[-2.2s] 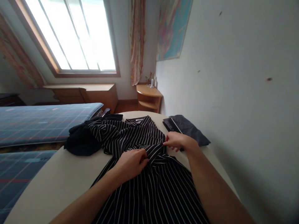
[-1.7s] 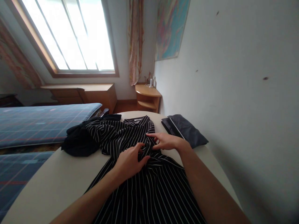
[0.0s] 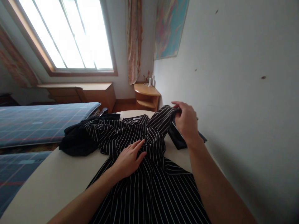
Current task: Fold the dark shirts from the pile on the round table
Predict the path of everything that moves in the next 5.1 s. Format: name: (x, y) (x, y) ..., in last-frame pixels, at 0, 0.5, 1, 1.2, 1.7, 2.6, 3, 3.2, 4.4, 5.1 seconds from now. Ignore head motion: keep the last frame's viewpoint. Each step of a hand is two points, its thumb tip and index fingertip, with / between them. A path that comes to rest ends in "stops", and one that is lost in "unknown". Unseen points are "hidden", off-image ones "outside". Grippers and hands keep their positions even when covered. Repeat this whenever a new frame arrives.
black shirt with white stripes: (144, 167) (146, 170) (137, 165) (136, 165) (134, 162) (136, 163) (136, 164) (136, 168) (126, 180) (128, 180)
left hand: (145, 152)/(144, 140) (147, 160)/(149, 149) (109, 136)/(106, 129) (105, 138)/(103, 132) (103, 128)/(96, 120) (124, 144)/(122, 135) (125, 143)/(127, 132) (124, 144)/(126, 134) (46, 187)/(57, 175) (102, 207)/(108, 182)
right hand: (178, 112)/(171, 104) (168, 126)/(168, 122) (171, 128)/(168, 127) (171, 126)/(168, 127) (187, 120)/(183, 119) (148, 137)/(150, 131) (150, 134)/(149, 129) (149, 136)/(148, 132) (151, 146)/(151, 142) (144, 158)/(146, 146)

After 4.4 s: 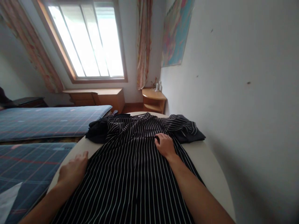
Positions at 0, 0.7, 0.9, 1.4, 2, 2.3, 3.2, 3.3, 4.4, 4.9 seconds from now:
black shirt with white stripes: (135, 163) (137, 163) (137, 163) (139, 160) (147, 160) (147, 159) (140, 151) stops
left hand: (82, 159)/(87, 154) (118, 179)/(122, 162) (120, 178)/(122, 164) (141, 138)/(140, 130) (147, 147)/(149, 138) (148, 146)/(149, 137) (139, 130)/(139, 122) (141, 129)/(143, 120) (139, 128)/(138, 125) (144, 133)/(145, 128)
right hand: (156, 139)/(156, 136) (150, 147)/(152, 139) (148, 154)/(151, 143) (150, 151)/(153, 140) (157, 157)/(158, 147) (156, 159)/(158, 148) (147, 135)/(146, 133) (147, 134)/(146, 133) (150, 131)/(148, 129) (148, 135)/(146, 135)

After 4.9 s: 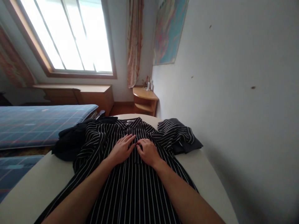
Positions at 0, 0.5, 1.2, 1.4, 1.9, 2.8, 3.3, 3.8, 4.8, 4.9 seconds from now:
black shirt with white stripes: (130, 168) (133, 168) (133, 169) (133, 169) (133, 169) (133, 170) (132, 171) (125, 178) (126, 177) (128, 177)
left hand: (133, 143)/(135, 135) (135, 148)/(136, 138) (135, 147)/(136, 138) (135, 148)/(136, 138) (134, 149)/(133, 141) (136, 143)/(137, 137) (135, 145)/(137, 138) (123, 147)/(123, 140) (128, 144)/(128, 145) (132, 150)/(132, 149)
right hand: (138, 145)/(136, 145) (176, 124)/(176, 121) (191, 125)/(198, 117) (204, 121)/(214, 109) (191, 125)/(193, 123) (162, 126)/(160, 122) (153, 138)/(152, 133) (128, 157)/(130, 148) (132, 161)/(130, 151) (136, 158)/(133, 151)

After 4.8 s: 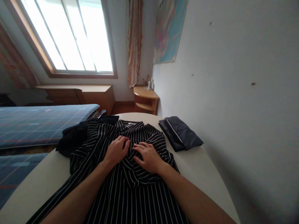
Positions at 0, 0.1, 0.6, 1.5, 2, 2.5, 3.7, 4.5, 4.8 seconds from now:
black shirt with white stripes: (128, 173) (130, 173) (131, 177) (130, 176) (127, 177) (127, 176) (130, 176) (131, 176) (131, 179)
left hand: (129, 141)/(129, 142) (134, 148)/(134, 147) (141, 159)/(143, 152) (141, 152)/(145, 146) (137, 148)/(143, 143) (139, 156)/(144, 146) (125, 144)/(125, 137) (137, 151)/(136, 140) (141, 165)/(139, 145)
right hand: (133, 158)/(132, 148) (138, 155)/(135, 148) (164, 136)/(161, 134) (159, 133)/(157, 131) (161, 119)/(159, 119) (162, 120)/(160, 117) (169, 159)/(169, 152) (165, 154)/(161, 149) (157, 160)/(155, 147)

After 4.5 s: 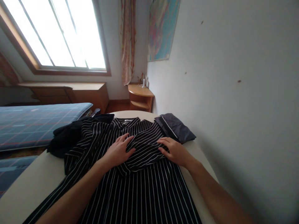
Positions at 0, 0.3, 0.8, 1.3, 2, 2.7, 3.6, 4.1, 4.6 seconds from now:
black shirt with white stripes: (128, 172) (128, 175) (128, 176) (129, 175) (130, 169) (131, 160) (119, 173) (138, 175) (140, 172)
left hand: (134, 148)/(132, 137) (138, 161)/(136, 142) (139, 168)/(140, 142) (142, 161)/(144, 144) (138, 140)/(138, 131) (133, 122)/(131, 119) (151, 182)/(156, 163) (137, 169)/(139, 154) (137, 164)/(138, 152)
right hand: (161, 149)/(157, 145) (154, 155)/(151, 144) (153, 162)/(149, 145) (155, 152)/(150, 145) (152, 152)/(149, 143) (151, 150)/(149, 141) (157, 150)/(153, 143) (164, 145)/(170, 150) (167, 145)/(168, 147)

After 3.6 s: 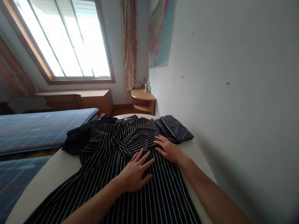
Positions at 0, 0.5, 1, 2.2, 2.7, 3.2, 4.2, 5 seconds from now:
black shirt with white stripes: (122, 168) (140, 170) (142, 168) (142, 169) (141, 170) (129, 180) (120, 178) (122, 172)
left hand: (150, 175)/(155, 159) (139, 165)/(140, 151) (139, 160)/(139, 150) (139, 162)/(140, 151) (138, 162)/(139, 150) (134, 156)/(135, 145) (130, 149)/(135, 143) (135, 136)/(134, 133)
right hand: (156, 148)/(153, 142) (162, 143)/(169, 149) (165, 144)/(167, 145) (164, 140)/(161, 136) (162, 146)/(160, 137) (147, 143)/(142, 131) outside/(122, 194) outside

